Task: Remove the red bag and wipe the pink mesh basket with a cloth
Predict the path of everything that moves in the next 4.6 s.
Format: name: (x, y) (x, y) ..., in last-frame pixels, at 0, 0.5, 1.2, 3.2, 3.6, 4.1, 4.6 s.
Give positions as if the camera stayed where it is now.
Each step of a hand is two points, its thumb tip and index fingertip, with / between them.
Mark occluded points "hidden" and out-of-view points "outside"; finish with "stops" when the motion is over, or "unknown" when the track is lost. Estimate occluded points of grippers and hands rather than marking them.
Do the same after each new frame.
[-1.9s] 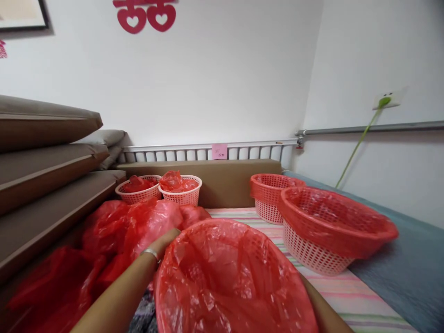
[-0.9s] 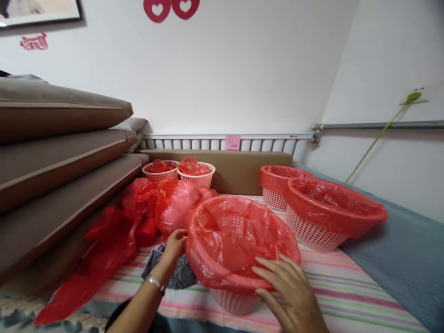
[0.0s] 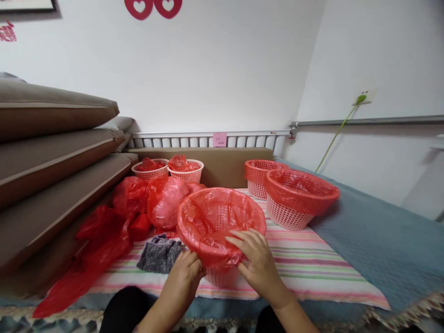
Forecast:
pink mesh basket lined with a red bag: (222, 233) (222, 233) (222, 242) hidden (220, 235) stops
left hand: (206, 269)/(207, 275) (210, 251)/(219, 245) (205, 264)/(207, 274) unknown
right hand: (243, 256)/(226, 239) (247, 269)/(236, 265) (279, 270)/(271, 270) (213, 223)/(204, 209) (272, 247)/(273, 238) (258, 263)/(265, 246) (267, 256)/(275, 243)

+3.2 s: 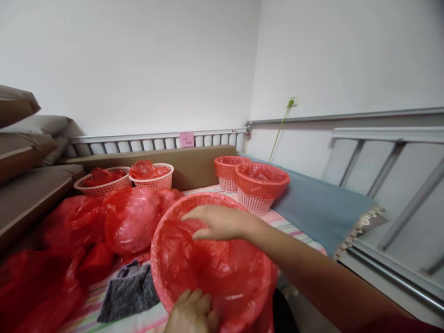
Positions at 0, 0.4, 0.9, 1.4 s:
right hand: (197, 240)/(183, 225) (258, 247)/(255, 235) (249, 270)/(249, 245) (255, 257)/(256, 239)

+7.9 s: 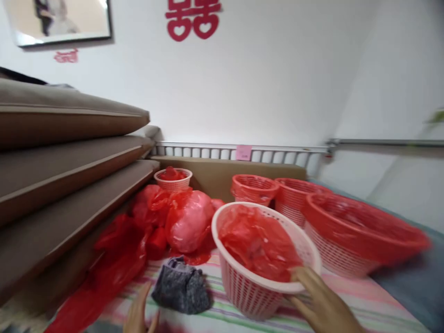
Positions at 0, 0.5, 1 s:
crumpled red plastic bag: (257, 242) (269, 250) (277, 244)
left hand: (159, 292)/(153, 269) (237, 253)/(256, 220) (263, 205)/(267, 208)
right hand: (293, 290)/(287, 280) (305, 306)/(290, 289) (311, 307)/(291, 285)

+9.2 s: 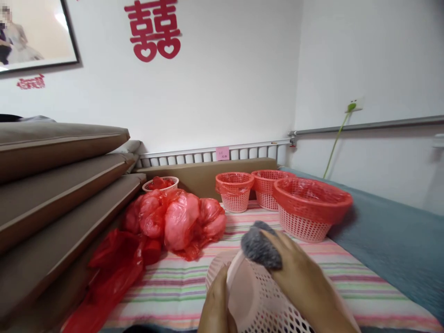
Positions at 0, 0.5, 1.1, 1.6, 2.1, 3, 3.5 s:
pale pink mesh basket: (260, 294) (269, 287) (253, 266) (250, 266) (247, 267) (232, 288) (234, 287)
grey cloth: (261, 245) (328, 280) (195, 263) (257, 250) (205, 251) (246, 251) (209, 257)
left hand: (236, 300)/(230, 261) (237, 308)/(233, 271) (201, 258)/(203, 247) unknown
right hand: (277, 259)/(261, 233) (318, 271)/(321, 275) (205, 271)/(187, 250) (256, 249)/(251, 231) (213, 255)/(204, 236) (251, 249)/(247, 234) (215, 259)/(206, 233)

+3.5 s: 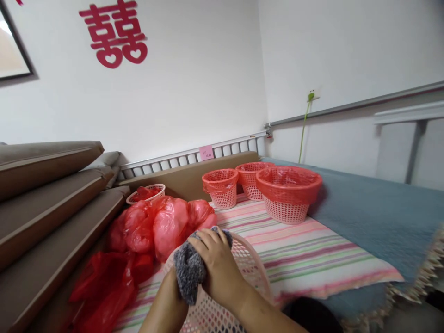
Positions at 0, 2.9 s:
pale pink mesh basket: (222, 289) (233, 298)
grey cloth: (194, 264) (261, 267)
left hand: (195, 276)/(204, 254) (190, 292)/(197, 252)
right hand: (201, 264)/(189, 240) (255, 249)/(248, 233)

